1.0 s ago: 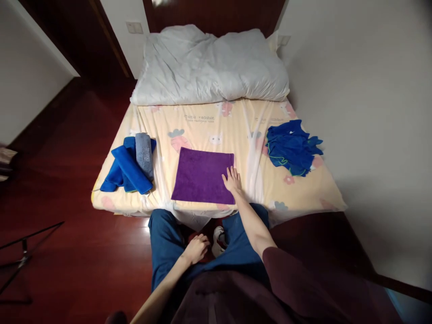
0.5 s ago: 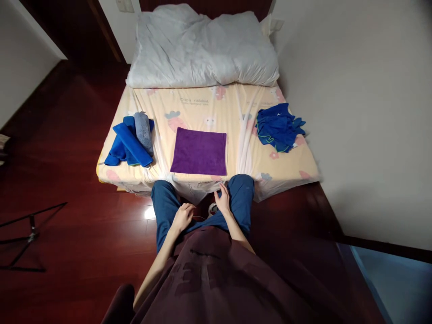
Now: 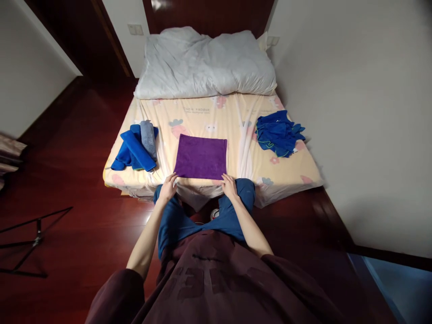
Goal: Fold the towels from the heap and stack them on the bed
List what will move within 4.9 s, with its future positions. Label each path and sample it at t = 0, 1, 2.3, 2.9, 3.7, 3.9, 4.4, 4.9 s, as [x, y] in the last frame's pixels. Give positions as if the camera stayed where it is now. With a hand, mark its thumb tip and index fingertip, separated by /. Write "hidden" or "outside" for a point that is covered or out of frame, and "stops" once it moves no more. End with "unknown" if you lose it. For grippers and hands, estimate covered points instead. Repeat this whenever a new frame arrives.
left hand: [176, 184]/[179, 176] [175, 175]/[180, 171] [177, 174]/[180, 173] [175, 171]/[176, 174] [177, 170]/[175, 170] [186, 175]/[186, 170] [183, 175]/[186, 168] [180, 173]/[185, 166]
right hand: [223, 183]/[220, 175] [223, 178]/[219, 174] [229, 178]/[225, 170] [229, 170]/[228, 169] [230, 170]/[229, 170] [222, 175]/[222, 168] [222, 175]/[218, 169] [224, 172]/[219, 167]

